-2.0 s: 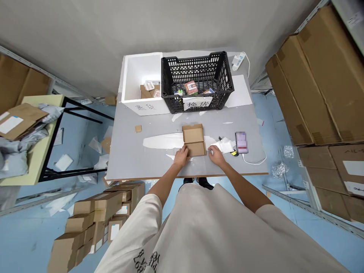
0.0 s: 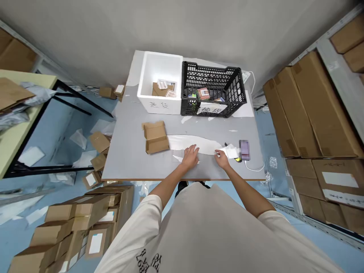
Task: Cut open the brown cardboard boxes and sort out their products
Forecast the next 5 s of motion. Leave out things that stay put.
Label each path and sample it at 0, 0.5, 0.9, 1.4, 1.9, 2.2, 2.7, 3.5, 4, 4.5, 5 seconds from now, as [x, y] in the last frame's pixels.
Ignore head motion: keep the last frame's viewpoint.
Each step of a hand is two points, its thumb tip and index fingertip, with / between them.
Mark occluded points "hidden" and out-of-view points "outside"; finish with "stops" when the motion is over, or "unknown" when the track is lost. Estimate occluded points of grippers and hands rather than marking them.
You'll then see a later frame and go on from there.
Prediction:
white foam wrapping sheet: [222, 152] [220, 153] [213, 154] [209, 154] [211, 151] [203, 147] [202, 148] [206, 152] [206, 148] [207, 147] [201, 149]
left hand: [196, 157]/[199, 149] [220, 161]/[222, 155] [219, 159]/[217, 150] [209, 157]/[209, 150] [206, 162]/[208, 156] [203, 163]/[205, 157] [203, 163]/[206, 158] [205, 159]/[206, 152] [207, 158]/[207, 153] [210, 157]/[208, 155] [193, 157]/[193, 157]
right hand: [215, 155]/[215, 151] [229, 156]/[228, 152] [225, 155]/[223, 151] [222, 156]/[219, 152] [212, 155]/[211, 149] [207, 157]/[206, 150] [210, 159]/[209, 153] [219, 158]/[215, 151] [219, 156]/[217, 152] [216, 161]/[212, 153] [213, 158]/[211, 152]

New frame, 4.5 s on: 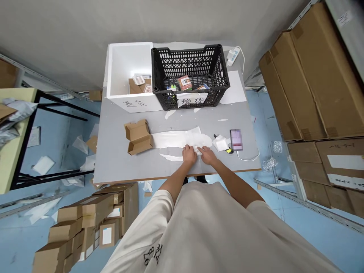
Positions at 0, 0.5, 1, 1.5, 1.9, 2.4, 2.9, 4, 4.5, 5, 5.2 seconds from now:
white foam wrapping sheet: [196, 140] [190, 144] [190, 143] [190, 144] [190, 143] [189, 144] [188, 144] [188, 151] [183, 145] [183, 140] [181, 142]
small case of dark red press-on nails: hidden [190, 151] [190, 151] [190, 151] [190, 151] [190, 151] [189, 152] [198, 144] [204, 140] [202, 140] [198, 141]
left hand: [195, 152]/[193, 150] [177, 154]/[178, 154] [183, 153]/[185, 147] [181, 153]/[182, 150] [180, 153]/[182, 149] [181, 153]/[182, 152] [181, 163]/[182, 164] [181, 158]/[182, 154] [175, 156]/[178, 152] [188, 149]/[190, 142] [194, 146]/[196, 139]
right hand: [202, 155]/[198, 148] [198, 153]/[197, 147] [195, 154]/[194, 145] [195, 153]/[195, 151] [195, 152]/[195, 148] [195, 151]/[195, 148] [192, 149]/[192, 147] [200, 150]/[200, 140] [204, 145]/[207, 136] [203, 145]/[205, 134] [200, 146]/[201, 136]

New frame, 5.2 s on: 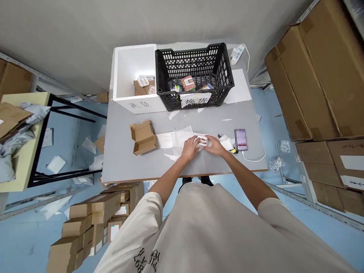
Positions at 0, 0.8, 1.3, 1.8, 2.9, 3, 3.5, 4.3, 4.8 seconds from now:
small case of dark red press-on nails: [202, 141] [202, 141] [200, 137] [195, 141] [186, 130] [182, 128] [154, 105] [152, 89] [152, 89]
left hand: [198, 147]/[200, 139] [197, 145]/[198, 140] [196, 141]/[194, 138] [191, 143]/[194, 143] [178, 140]/[178, 136] [172, 136]/[171, 132] [134, 105]/[135, 105] [159, 125]/[159, 121] [181, 149]/[178, 144]
right hand: [204, 146]/[205, 137] [206, 138]/[207, 145] [201, 140]/[204, 142] [199, 145]/[200, 143] [186, 137]/[188, 135] [179, 132]/[181, 131] [139, 100]/[145, 103] [170, 119]/[170, 118] [197, 142]/[197, 138]

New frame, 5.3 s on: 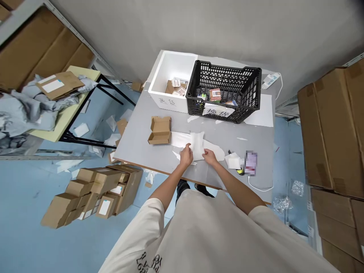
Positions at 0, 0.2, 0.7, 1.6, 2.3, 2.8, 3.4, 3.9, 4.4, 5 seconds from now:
white foam wrapping sheet: [197, 146] [194, 138] [163, 125] [159, 137] [156, 133] [158, 138] stops
white foam wrapping sheet: [233, 161] [233, 161] [233, 161] [233, 161] [233, 161] [233, 161] [234, 160] [233, 160] [217, 148] [202, 152]
left hand: [190, 152]/[191, 145] [185, 145]/[187, 142] [152, 136]/[157, 130] [152, 139]/[153, 135] [154, 138]/[156, 132] [189, 149]/[194, 143] [232, 167]/[235, 163] [233, 166]/[236, 158] [216, 155]/[215, 154] [197, 157]/[198, 151]

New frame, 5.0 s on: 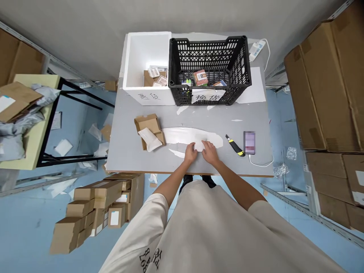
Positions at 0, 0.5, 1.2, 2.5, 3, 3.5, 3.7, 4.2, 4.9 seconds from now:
left hand: [195, 150]/[195, 143] [194, 153]/[195, 144] [198, 152]/[199, 149] [201, 154]/[200, 149] [186, 152]/[186, 153] [194, 150]/[196, 144] [192, 147]/[193, 145] [191, 156]/[193, 149] [188, 159]/[193, 150]
right hand: [204, 150]/[202, 142] [198, 150]/[200, 141] [205, 148]/[203, 147] [207, 150]/[205, 141] [203, 151]/[203, 142] [202, 151]/[203, 143] [203, 150]/[203, 144] [204, 164]/[203, 160] [201, 157]/[204, 151]

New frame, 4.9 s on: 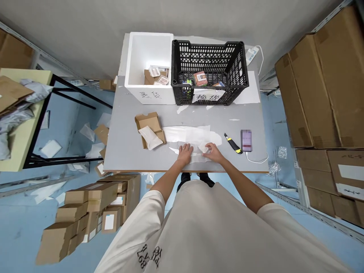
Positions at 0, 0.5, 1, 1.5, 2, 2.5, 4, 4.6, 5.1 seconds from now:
small case of pink press-on nails: [205, 149] [202, 140] [202, 134] [205, 131] [199, 131] [198, 124] [163, 72] stops
left hand: [189, 157]/[194, 148] [198, 141]/[197, 137] [203, 135]/[204, 134] [201, 135]/[200, 133] [199, 132]/[199, 131] [195, 128]/[195, 127] [185, 134]/[183, 128] [197, 150]/[197, 141] [196, 144]/[196, 142]
right hand: [203, 154]/[205, 148] [206, 139]/[205, 142] [207, 137]/[205, 136] [210, 135]/[211, 134] [209, 137]/[205, 133] [203, 128]/[203, 127] [199, 126]/[198, 124] [208, 150]/[206, 140] [202, 147]/[200, 141]

